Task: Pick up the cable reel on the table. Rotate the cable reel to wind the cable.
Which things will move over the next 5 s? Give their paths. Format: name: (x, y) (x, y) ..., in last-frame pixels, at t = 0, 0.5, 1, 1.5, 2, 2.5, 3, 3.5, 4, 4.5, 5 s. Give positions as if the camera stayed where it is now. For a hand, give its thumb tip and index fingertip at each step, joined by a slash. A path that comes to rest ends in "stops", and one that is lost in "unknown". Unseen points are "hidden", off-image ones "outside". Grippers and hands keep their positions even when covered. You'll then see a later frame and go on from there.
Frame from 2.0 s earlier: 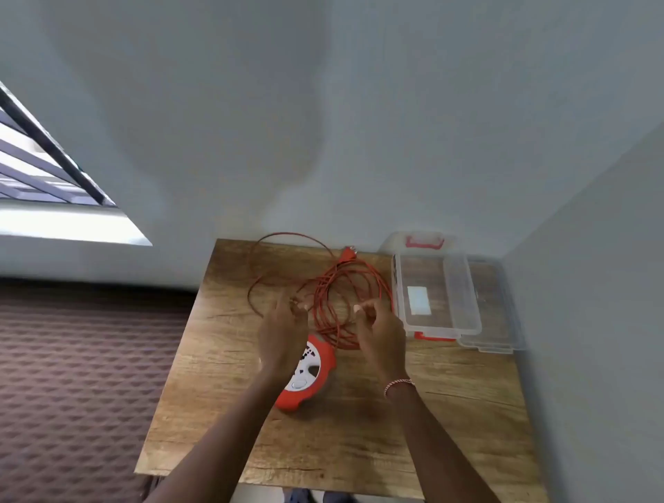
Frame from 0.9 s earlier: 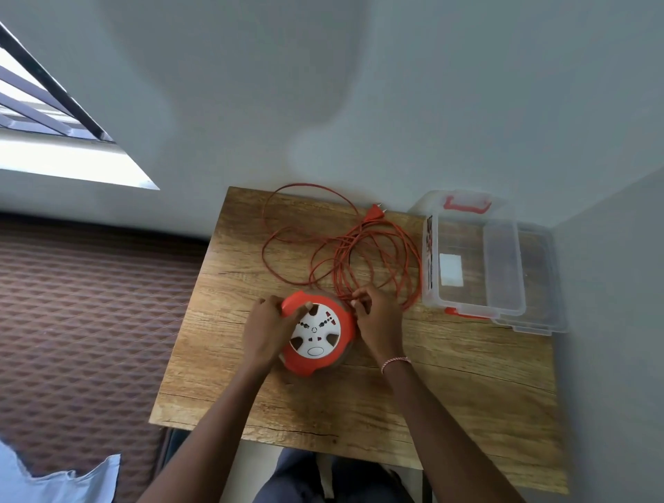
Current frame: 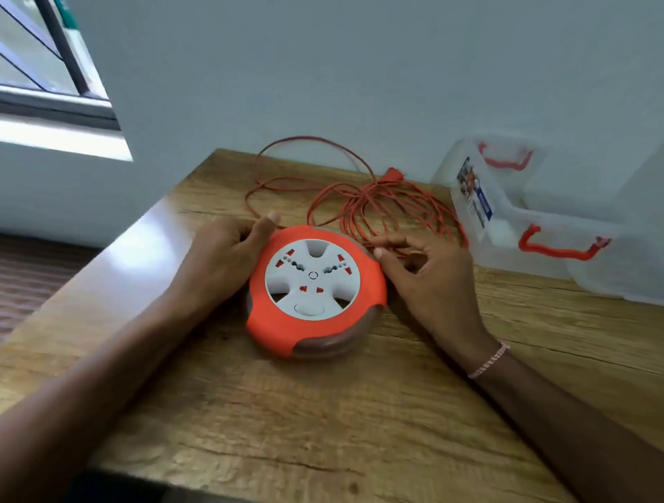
orange and white cable reel: (314, 287) (365, 329) (421, 188) (399, 178) (371, 213) (378, 213) (399, 205) (394, 200) (347, 159) (321, 151) (355, 200)
orange power cable: (379, 205) (379, 205) (379, 205) (379, 205) (379, 205) (379, 205) (379, 205) (379, 205) (379, 205) (404, 216) (458, 355)
left hand: (276, 212)/(257, 257) (334, 223)/(325, 230) (333, 171)/(346, 187) (319, 157)/(339, 150) (325, 157)/(334, 181) (319, 150)/(341, 165) (335, 160)/(342, 168) (332, 147)/(341, 144) (257, 117)/(301, 129) (232, 120)/(265, 120) (281, 148)/(309, 177)
right hand: (381, 250)/(374, 242) (410, 272)/(400, 254) (447, 201)/(459, 175) (479, 202)/(470, 188) (397, 255)/(364, 181) (387, 238)/(365, 174) (389, 210)/(422, 155) (369, 231)/(381, 155) (379, 152)/(391, 127) (366, 253)/(366, 253) (401, 210)/(398, 183)

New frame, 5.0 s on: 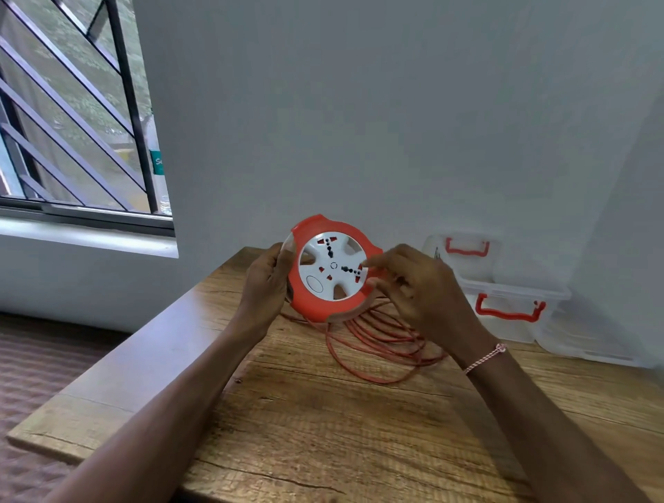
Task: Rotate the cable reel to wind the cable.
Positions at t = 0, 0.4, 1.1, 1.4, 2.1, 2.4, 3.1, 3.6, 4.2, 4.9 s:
orange and white cable reel: (332, 269) (336, 275) (341, 275) (341, 277) (344, 273) (349, 276) (345, 274) (338, 257) (347, 258) (352, 260)
left hand: (289, 240)/(307, 259) (300, 244)/(314, 254) (303, 247)/(316, 258) (305, 249)/(315, 255) (309, 249)/(316, 259) (314, 250)/(316, 262) (312, 248)/(320, 252) (297, 238)/(309, 242) (312, 240)/(321, 242) (317, 248)/(321, 250)
right hand: (370, 278)/(367, 261) (337, 292)/(316, 251) (353, 294)/(340, 258) (347, 299)/(333, 260) (351, 297)/(335, 257) (326, 275)/(364, 251) (339, 295)/(340, 249) (346, 270)/(358, 243) (341, 241)/(368, 240) (345, 278)/(356, 233)

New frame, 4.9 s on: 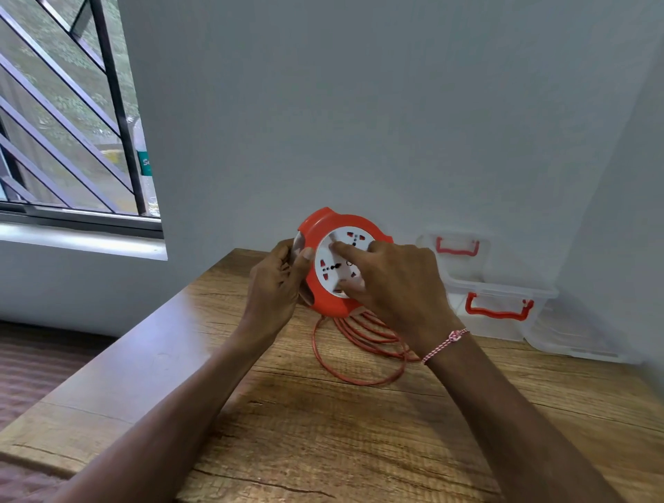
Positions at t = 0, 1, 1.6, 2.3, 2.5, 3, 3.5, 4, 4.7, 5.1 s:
orange and white cable reel: (342, 261) (341, 259) (334, 248) (339, 249) (337, 248) (347, 255) (340, 250) (351, 255) (340, 246) (348, 247)
left hand: (307, 249)/(311, 251) (306, 249)/(309, 249) (297, 242)/(302, 238) (302, 244)/(305, 236) (300, 244)/(302, 233) (311, 250)/(314, 243) (306, 247)/(306, 236) (317, 252)/(315, 238) (304, 243)/(303, 230) (311, 245)/(311, 229)
right hand: (335, 279)/(345, 234) (337, 280)/(346, 237) (351, 269)/(337, 229) (343, 243)/(366, 229) (352, 272)/(337, 228) (338, 243)/(368, 239) (350, 274)/(339, 227) (347, 238)/(371, 243) (340, 269)/(343, 221) (345, 229)/(372, 230)

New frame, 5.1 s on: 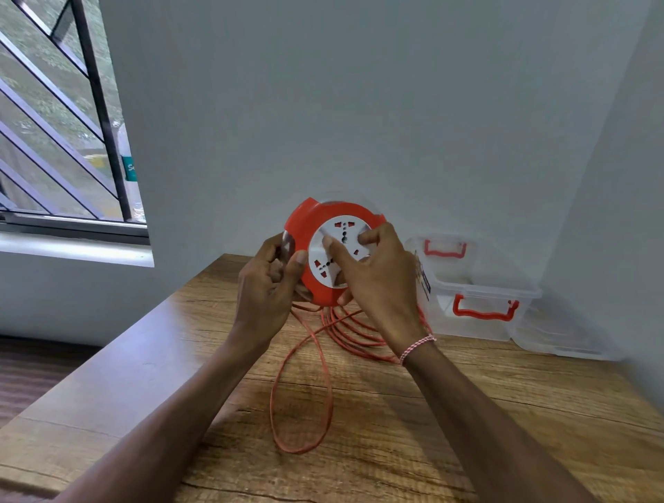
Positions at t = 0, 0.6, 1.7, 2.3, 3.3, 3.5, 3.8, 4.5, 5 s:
left hand: (298, 250)/(297, 234) (293, 248)/(295, 241) (296, 253)/(297, 253) (299, 253)/(298, 242) (292, 250)/(291, 239) (292, 251)/(290, 237) (294, 250)/(290, 235) (287, 248)/(286, 236) (298, 250)/(301, 243)
right hand: (331, 233)/(359, 234) (332, 276)/(324, 226) (334, 282)/(326, 238) (328, 249)/(358, 227) (332, 262)/(346, 229) (342, 280)/(326, 233) (317, 264)/(341, 224) (341, 281)/(321, 234) (321, 248)/(358, 236)

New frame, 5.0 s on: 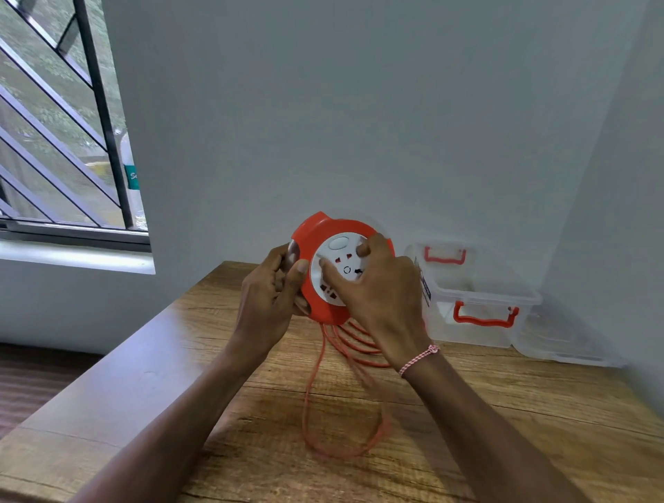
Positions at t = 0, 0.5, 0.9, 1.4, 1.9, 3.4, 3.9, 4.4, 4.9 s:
orange and white cable reel: (340, 269) (328, 263) (335, 270) (325, 261) (333, 268) stops
left hand: (300, 258)/(302, 251) (288, 256)/(289, 246) (298, 263)/(297, 251) (286, 258)/(288, 250) (295, 260)/(296, 253) stops
right hand: (323, 256)/(359, 244) (339, 284)/(334, 246) (321, 284)/(339, 241) (344, 260)/(356, 244) (320, 281)/(340, 241) (323, 286)/(336, 242) (344, 252)/(358, 258) (323, 284)/(334, 243) (348, 257)/(358, 259)

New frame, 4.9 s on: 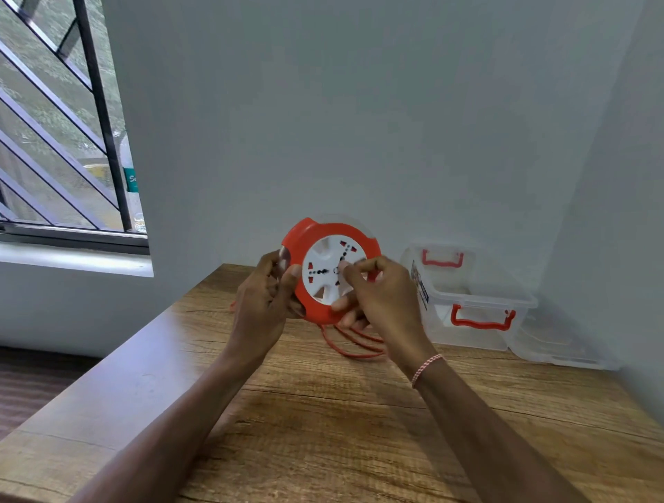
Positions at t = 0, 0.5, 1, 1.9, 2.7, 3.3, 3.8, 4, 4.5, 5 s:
left hand: (292, 264)/(292, 258) (293, 265)/(291, 252) (305, 272)/(301, 253) (299, 270)/(297, 253) (287, 261)/(283, 248) (305, 270)/(297, 249) (291, 264)/(286, 246) (299, 269)/(294, 251) (294, 262)/(288, 249) (295, 265)/(291, 246)
right hand: (346, 261)/(356, 263) (328, 291)/(334, 243) (337, 261)/(359, 263) (319, 288)/(338, 250) (322, 285)/(333, 244) (348, 254)/(339, 276) (318, 283)/(336, 240) (316, 281)/(343, 245) (346, 255)/(351, 267) (319, 280)/(341, 241)

